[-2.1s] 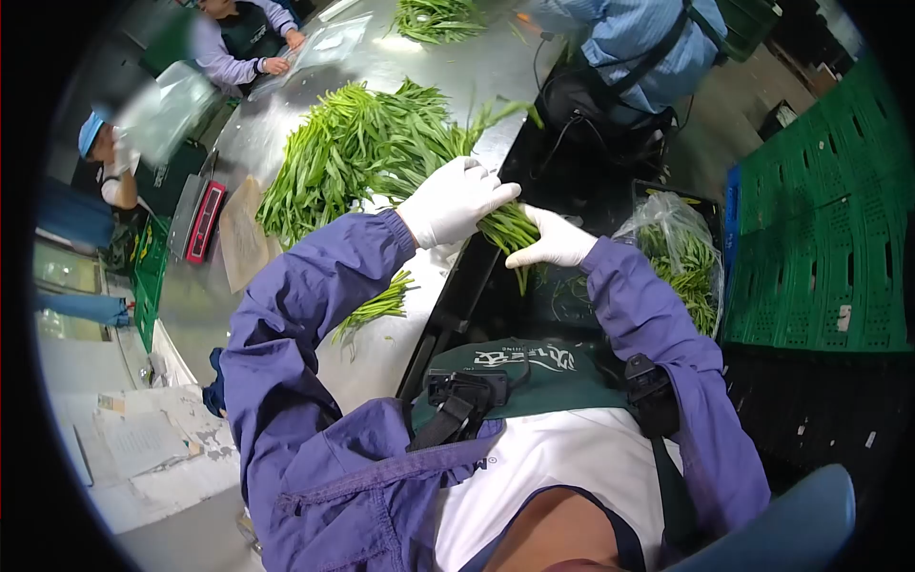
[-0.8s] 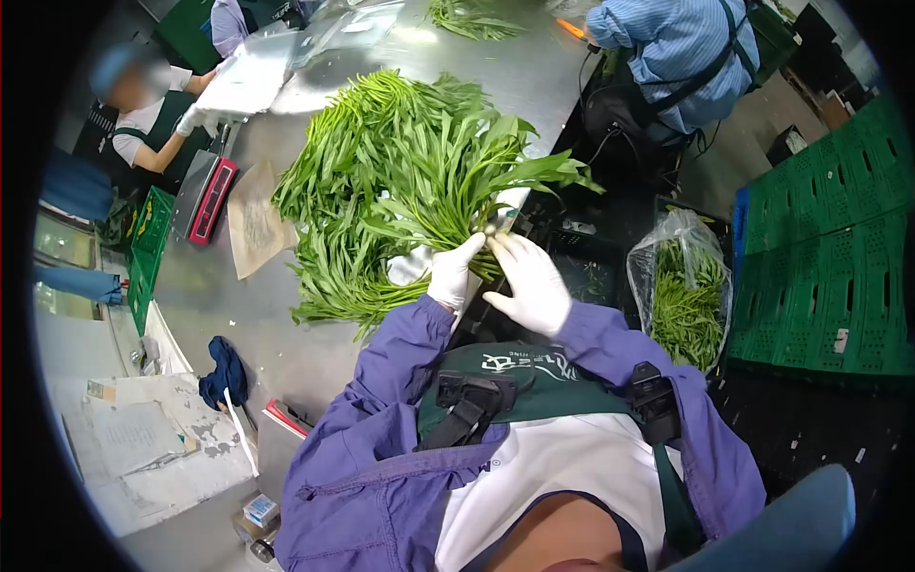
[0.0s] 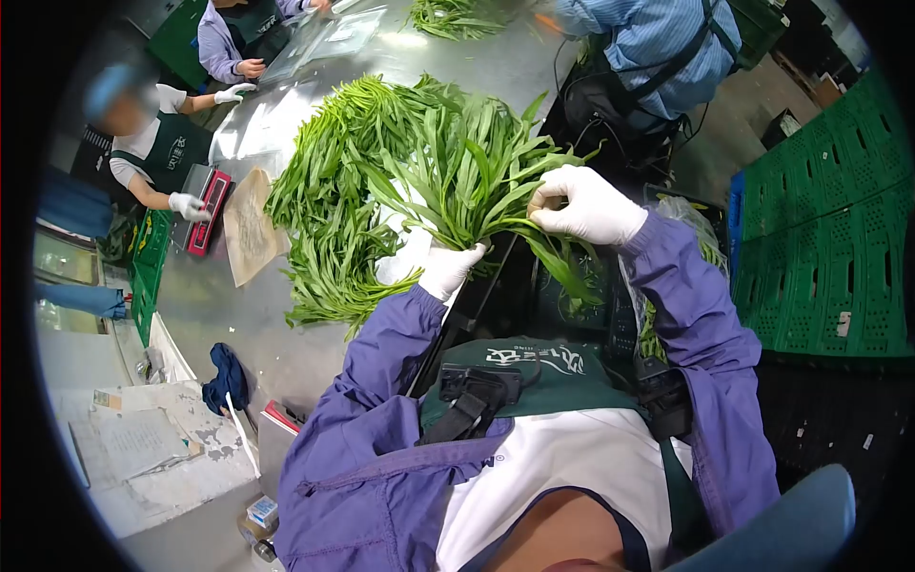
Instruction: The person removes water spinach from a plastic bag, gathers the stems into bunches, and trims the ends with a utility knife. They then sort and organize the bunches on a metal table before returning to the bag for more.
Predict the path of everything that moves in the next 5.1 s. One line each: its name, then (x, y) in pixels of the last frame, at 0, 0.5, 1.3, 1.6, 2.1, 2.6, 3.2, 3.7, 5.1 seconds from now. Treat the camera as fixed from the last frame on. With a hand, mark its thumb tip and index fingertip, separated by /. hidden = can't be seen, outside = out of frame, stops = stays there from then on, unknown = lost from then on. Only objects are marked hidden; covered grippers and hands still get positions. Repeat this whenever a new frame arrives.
bunch of water spinach: (472, 186) (460, 183) (427, 246) (420, 259) (422, 265) (427, 258) (352, 225) (166, 256) (252, 235)
left hand: (485, 243)/(478, 225) (480, 242)/(478, 224) (435, 269)/(447, 265) (438, 294)/(446, 286) (429, 308)/(436, 287) (431, 299)/(437, 279) (363, 250)/(369, 247) (206, 239)/(202, 241) (370, 339)/(377, 334)
right hand: (539, 221)/(540, 216) (662, 207)/(662, 194) (440, 296)/(435, 285) (442, 306)/(438, 288) (444, 285)/(439, 283) (452, 269)/(444, 266) (372, 279)/(376, 213) (421, 214)/(422, 199) (395, 314)/(382, 276)

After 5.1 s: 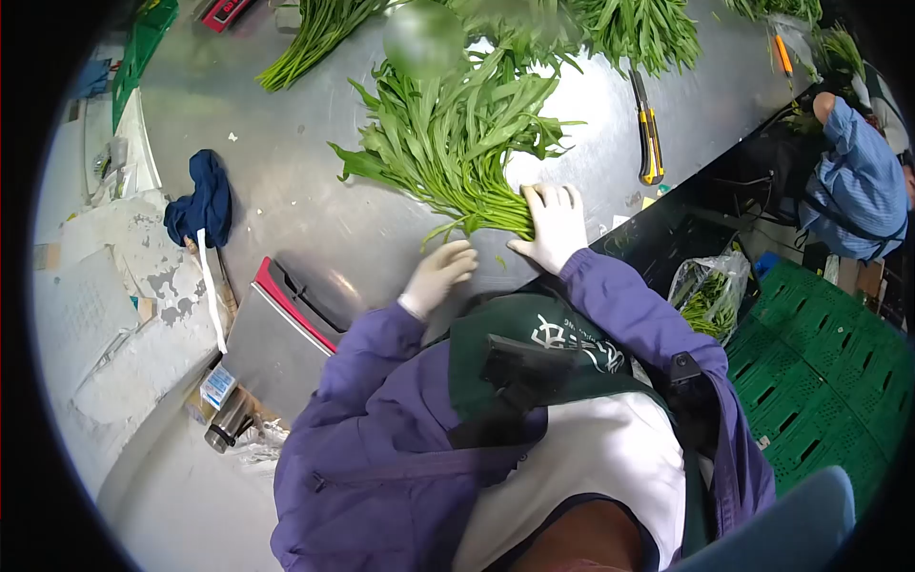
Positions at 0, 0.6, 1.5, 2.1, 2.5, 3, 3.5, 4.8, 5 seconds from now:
bunch of water spinach: (455, 150) (467, 135) (601, 171) (528, 139) (519, 156) (520, 162) (522, 165) (526, 149) (512, 147)
left hand: (469, 259)/(469, 245) (505, 192)/(511, 179) (566, 207)/(562, 175) (539, 221)/(539, 213) (527, 210)/(543, 212) (531, 213)/(544, 215) (538, 226)/(547, 222) (558, 221)/(559, 203) (545, 250)/(555, 223)
right hand: (515, 241)/(527, 188) (498, 228)/(493, 196) (592, 276)/(581, 243) (522, 251)/(519, 237) (542, 210)/(539, 230) (576, 208)/(570, 216) (564, 231)/(564, 233) (532, 267)/(545, 216) (532, 251)/(528, 225)

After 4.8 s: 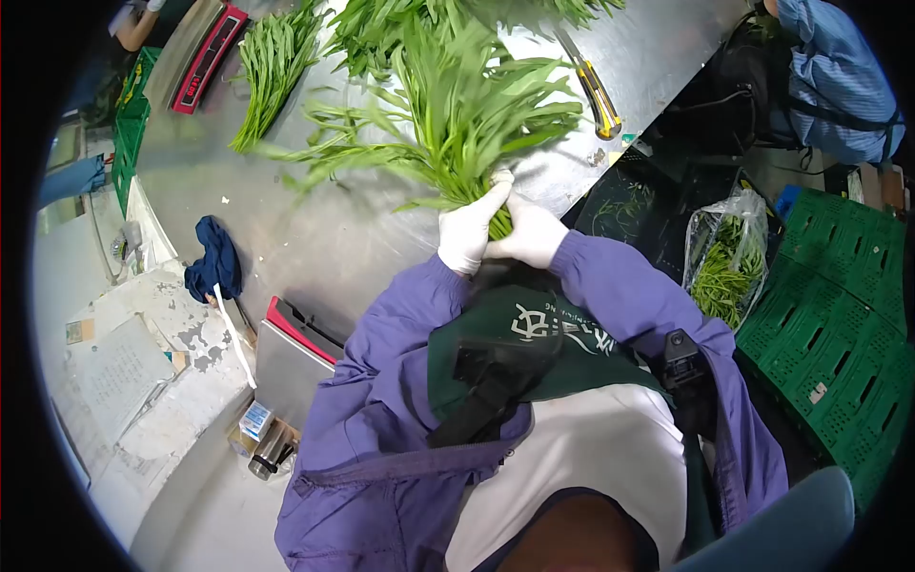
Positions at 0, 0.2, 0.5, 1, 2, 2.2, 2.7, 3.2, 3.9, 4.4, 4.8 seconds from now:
bunch of water spinach: (460, 140) (443, 142) (490, 178) (496, 181) (433, 168) (430, 173) (426, 166) (434, 152) (447, 214) (444, 178) (513, 159)
yellow and black utility knife: (593, 90) (593, 90) (593, 90) (593, 90) (593, 90) (593, 90) (593, 90) (593, 90) (593, 90) (592, 77) (670, 190)
left hand: (498, 198)/(498, 181) (486, 230)/(495, 202) (507, 222)/(503, 196) (504, 203)/(501, 186) (482, 236)/(485, 217) (478, 238)/(482, 222) (474, 224)/(482, 202) (485, 192)/(487, 162) (516, 222)/(527, 193) (545, 214)/(539, 204) (611, 196)/(604, 174)
right hand: (481, 249)/(489, 197) (475, 234)/(473, 210) (484, 220)/(478, 200) (486, 218)/(479, 199) (502, 250)/(504, 224) (517, 226)/(509, 215) (523, 209)/(522, 202) (610, 112)/(573, 99) (503, 129)/(505, 147) (588, 106)/(610, 83) (651, 203)/(653, 199)

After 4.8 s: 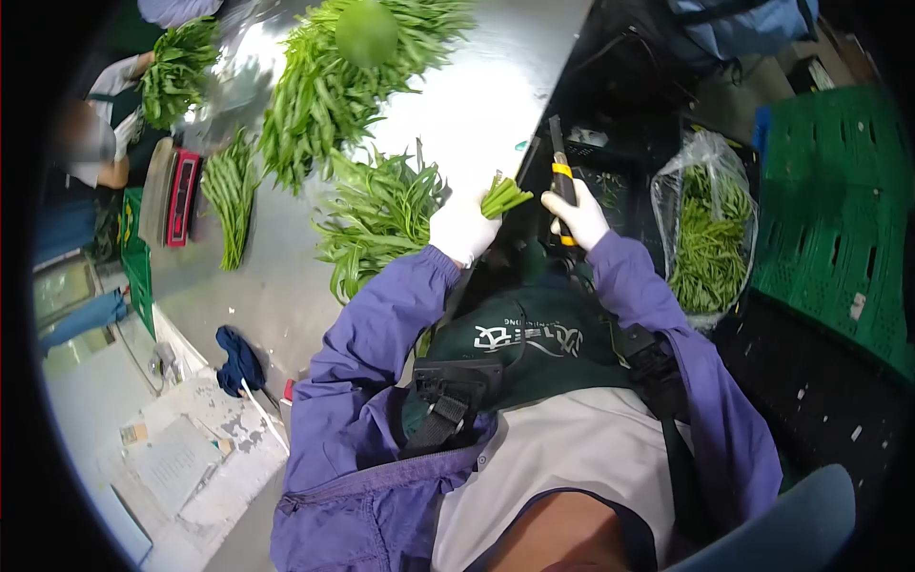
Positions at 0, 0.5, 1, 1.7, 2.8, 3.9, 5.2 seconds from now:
bunch of water spinach: (400, 217) (479, 187) (487, 182) (363, 236) (434, 242) (455, 236) (447, 217)
yellow and black utility knife: (562, 179) (590, 226) (623, 262) (412, 101) stops
left hand: (500, 212)/(491, 194) (571, 217)/(561, 207) (572, 220)/(571, 209) (286, 199)/(303, 189) (462, 225)/(463, 223) (495, 215)/(497, 209) (424, 176)/(422, 167)
right hand: (547, 199)/(555, 193) (590, 235)/(598, 229) (617, 265)/(623, 269) (371, 199)/(367, 174) (469, 174)/(461, 162) (491, 185)/(490, 191) (452, 216)/(439, 183)

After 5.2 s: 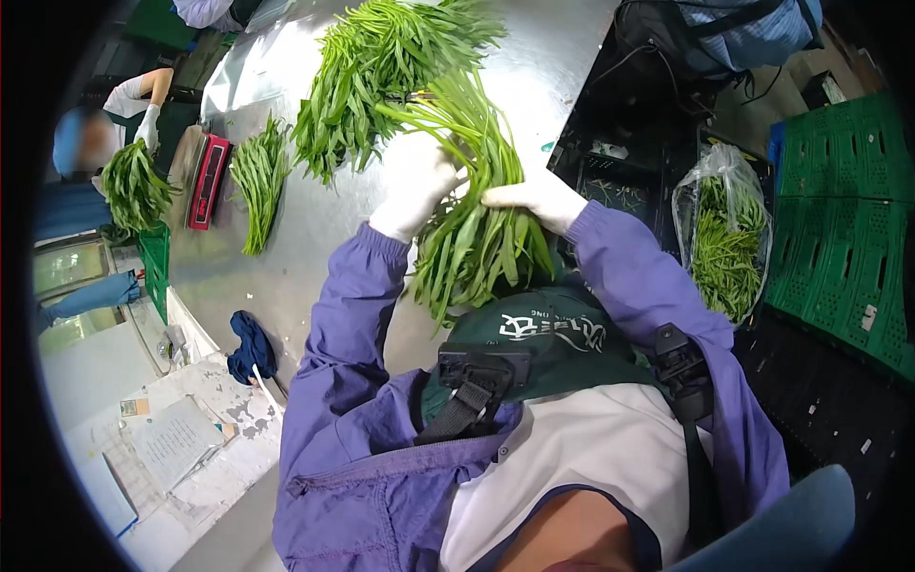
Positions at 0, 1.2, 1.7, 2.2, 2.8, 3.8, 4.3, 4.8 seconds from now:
bunch of water spinach: (479, 203) (531, 214) (554, 227) (578, 232) (577, 257) (568, 237) (580, 224) (582, 240)
left hand: (458, 165)/(456, 158) (560, 239)/(551, 216) (570, 262)/(574, 240) (585, 266)/(592, 249) (571, 297)/(582, 273) (578, 275)/(580, 246) (597, 259)/(594, 224) (597, 279)/(597, 241)
right hand: (487, 197)/(474, 168) (595, 172)/(595, 154) (696, 158)/(693, 142) (702, 154)/(703, 154) (672, 219)/(671, 218) (649, 226)/(652, 224) (693, 206)/(697, 195) (639, 243)/(637, 231)

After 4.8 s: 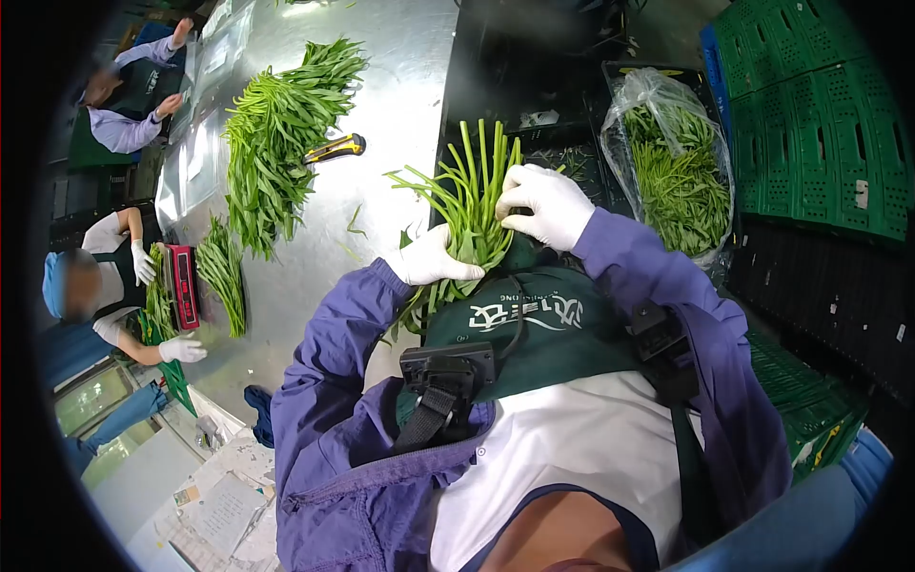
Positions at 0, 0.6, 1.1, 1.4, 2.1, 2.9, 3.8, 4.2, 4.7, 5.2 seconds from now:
bunch of water spinach: (460, 240) (466, 248) (462, 239) (453, 242) (455, 240) (463, 254) (465, 243) (490, 243) (481, 259) (462, 115)
left hand: (482, 274)/(482, 233) (481, 292)/(487, 251) (473, 277)/(479, 239) (463, 271)/(477, 242) (463, 270)/(479, 238) (472, 293)/(486, 250) (480, 281)/(489, 243) (499, 292)/(509, 263) (497, 294)/(523, 260) (410, 260)/(395, 216)
right hand: (510, 224)/(506, 212) (517, 195)/(516, 189) (517, 221)/(509, 204) (495, 227)/(490, 207) (507, 219)/(507, 209) (514, 243)/(513, 228) (554, 214)/(556, 178) (501, 219)/(470, 158) (453, 281)/(419, 242) (416, 96)/(409, 74)

